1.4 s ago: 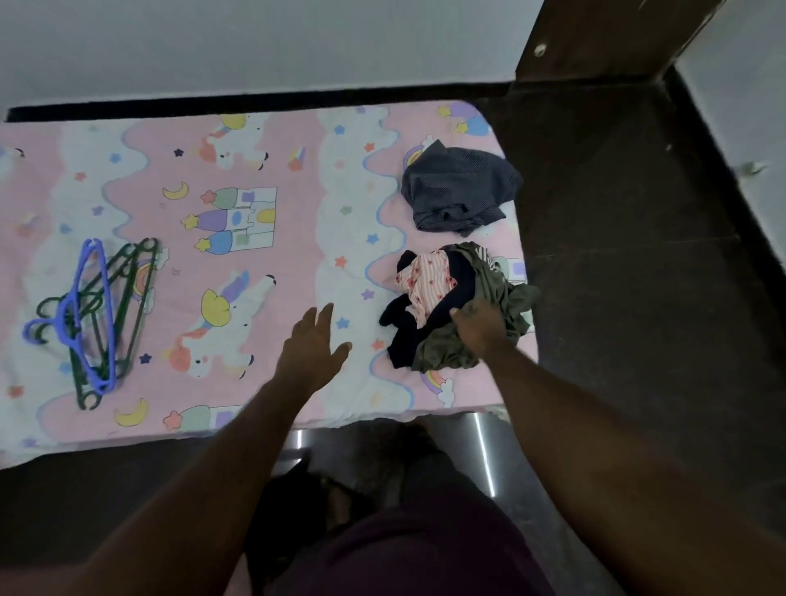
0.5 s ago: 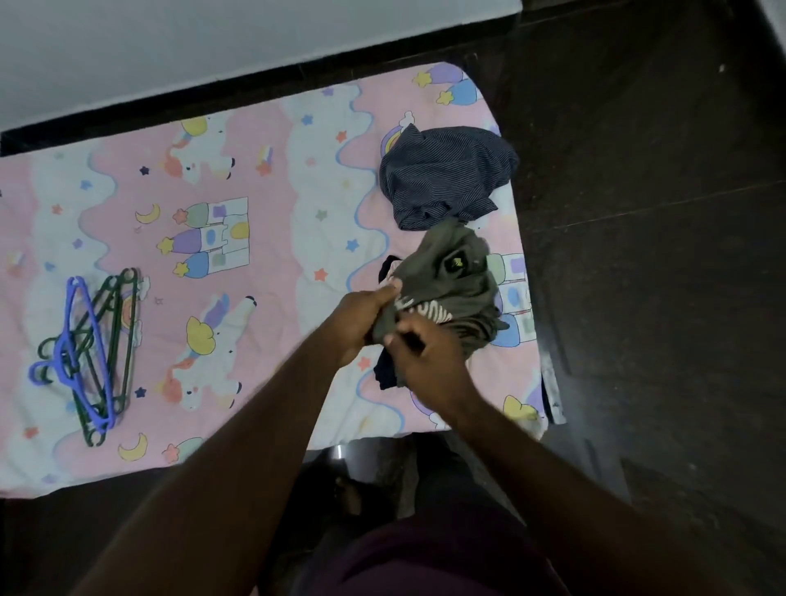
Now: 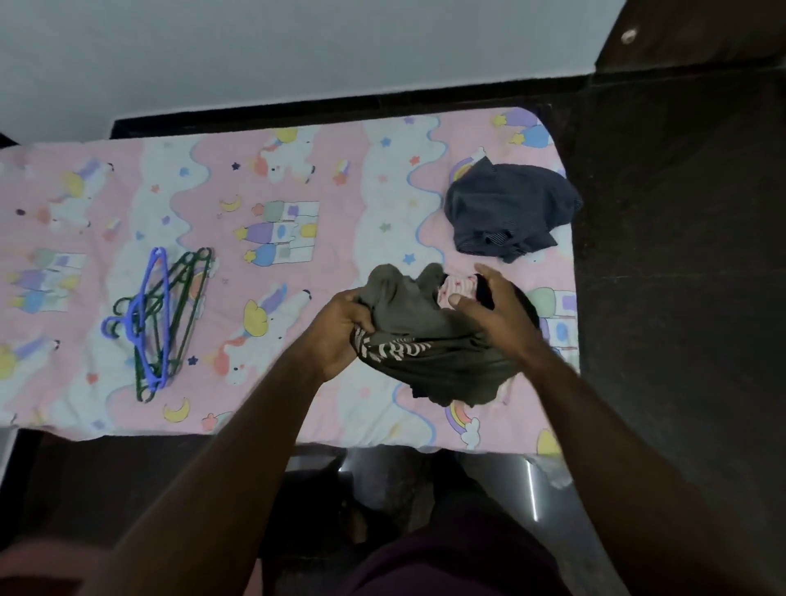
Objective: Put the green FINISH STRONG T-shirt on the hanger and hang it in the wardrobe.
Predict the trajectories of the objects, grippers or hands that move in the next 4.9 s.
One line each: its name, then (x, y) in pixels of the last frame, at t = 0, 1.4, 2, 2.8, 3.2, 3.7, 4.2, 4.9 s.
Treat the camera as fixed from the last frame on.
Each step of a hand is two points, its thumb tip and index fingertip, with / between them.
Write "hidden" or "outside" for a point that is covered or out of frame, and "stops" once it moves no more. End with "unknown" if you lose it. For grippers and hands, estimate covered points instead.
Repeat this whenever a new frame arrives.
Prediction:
green FINISH STRONG T-shirt: (432, 342) (130, 454) outside outside outside outside outside outside
left hand: (374, 334)/(401, 306) outside outside unknown
right hand: (451, 300)/(465, 276) (110, 267)/(97, 270) outside outside outside outside outside outside

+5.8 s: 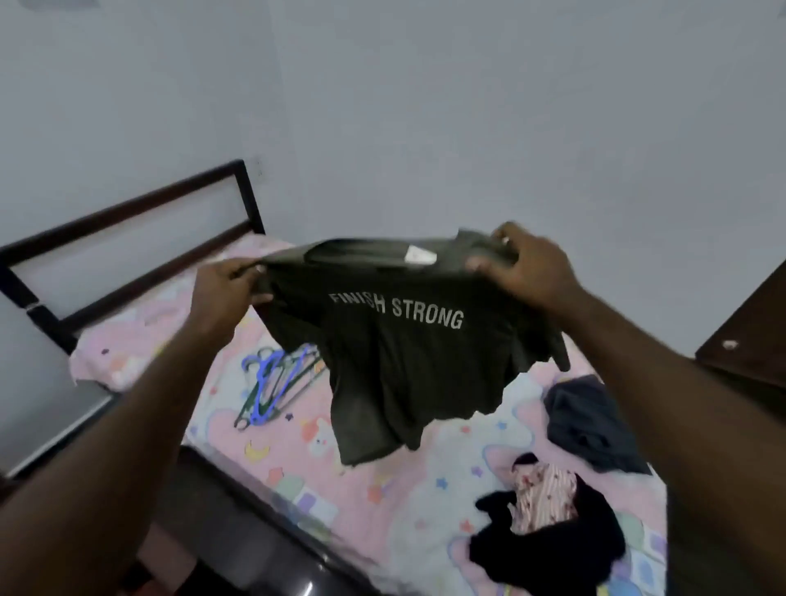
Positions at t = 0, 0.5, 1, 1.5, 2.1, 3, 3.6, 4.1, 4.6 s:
green FINISH STRONG T-shirt: (399, 350) (400, 495) (389, 359) (359, 353) (378, 426) (397, 423) (398, 427) (393, 390) (393, 364)
left hand: (259, 271)/(267, 262) (289, 489)/(291, 489) (193, 300)/(203, 305) (45, 264)/(70, 263) (179, 323)/(197, 316) (330, 492)/(314, 486) (318, 470)/(312, 478) unknown
right hand: (469, 262)/(491, 253) (520, 457)/(516, 449) (582, 287)/(548, 283) (625, 262)/(565, 255) (548, 311)/(522, 316) (462, 492)/(459, 488) (455, 497)/(459, 504) (476, 445)/(474, 447) (472, 368)/(468, 368)

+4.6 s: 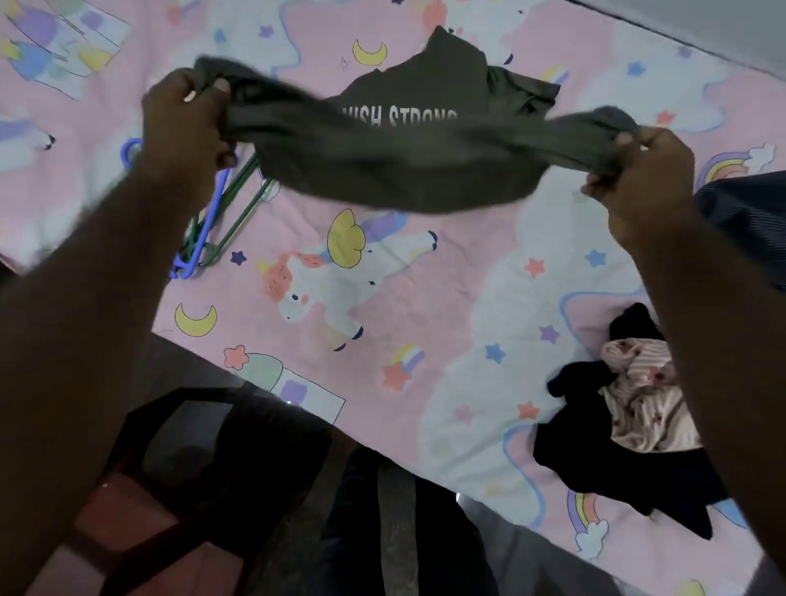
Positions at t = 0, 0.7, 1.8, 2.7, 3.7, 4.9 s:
green FINISH STRONG T-shirt: (411, 145) (403, 196) (413, 193) (413, 193) (413, 193) (412, 206)
blue plastic hanger: (203, 215) (203, 215) (204, 157) (193, 137) (455, 324) (486, 378)
left hand: (227, 94)/(221, 107) (247, 319)/(229, 311) (202, 242)/(191, 236) (217, 240)/(224, 255) (400, 360)/(391, 332) (394, 338)/(391, 337)
right hand: (615, 164)/(609, 165) (551, 322)/(559, 321) (354, 337)/(375, 279) (354, 335)/(375, 283) (488, 334)/(486, 345) (524, 382)/(511, 390)

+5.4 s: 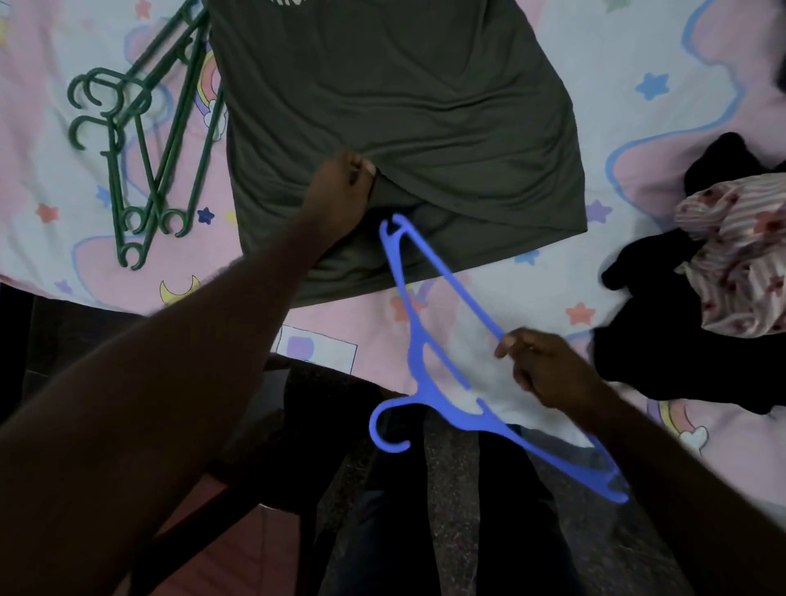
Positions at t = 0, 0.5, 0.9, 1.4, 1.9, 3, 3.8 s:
blue plastic hanger: (464, 369) (468, 229) (439, 183) hidden hidden hidden hidden
left hand: (367, 164)/(363, 183) (324, 224)/(319, 214) (335, 227)/(316, 222) (279, 293)/(257, 279) (222, 268)/(224, 259) unknown
right hand: (510, 339)/(502, 357) (506, 243)/(490, 243) (415, 214)/(426, 204) (546, 167)/(539, 169) (604, 229)/(590, 204) unknown

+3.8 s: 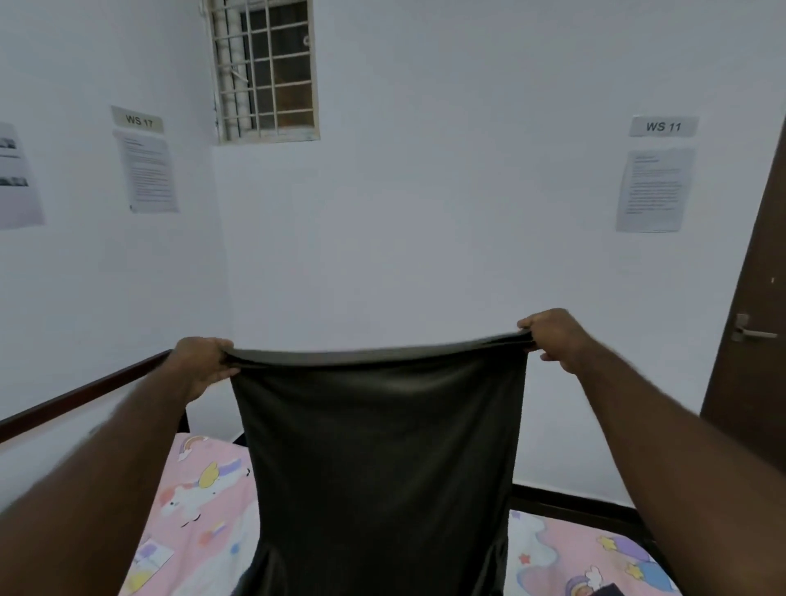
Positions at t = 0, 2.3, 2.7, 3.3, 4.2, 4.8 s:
green FINISH STRONG T-shirt: (383, 485) (368, 492) outside outside outside outside
left hand: (224, 351)/(236, 348) (211, 394)/(209, 387) outside outside outside outside
right hand: (531, 330)/(517, 330) (497, 372)/(496, 371) outside outside outside outside/(395, 587)

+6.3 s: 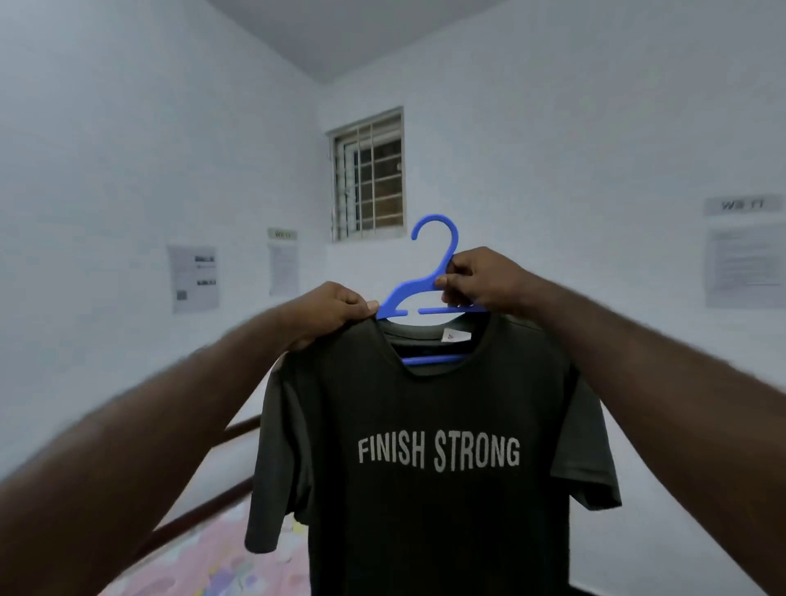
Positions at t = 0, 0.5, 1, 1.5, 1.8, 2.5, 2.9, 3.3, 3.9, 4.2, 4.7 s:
green FINISH STRONG T-shirt: (438, 492) (359, 446) (322, 446) (334, 445) (395, 438) (413, 446) (389, 448) (373, 443) (423, 468) (414, 436) outside
blue plastic hanger: (430, 304) (395, 241) (374, 248) (370, 258) (390, 243) (401, 237) (390, 239) (381, 231) (404, 272) (403, 269) outside
left hand: (378, 305)/(362, 329) (321, 206)/(327, 235) (300, 256)/(308, 261) (304, 280)/(311, 278) (324, 262)/(329, 256) (325, 249)/(332, 239) (264, 276)/(274, 283) (315, 243)/(314, 258) (329, 312)/(342, 309) (333, 290)/(337, 288) outside
right hand: (442, 279)/(446, 291) (410, 212)/(415, 228) (392, 217)/(403, 235) (447, 262)/(440, 257) (464, 256)/(469, 253) (466, 255)/(461, 261) (452, 257)/(447, 257) (445, 252)/(440, 247) (483, 288)/(475, 287) (480, 289)/(473, 286) outside

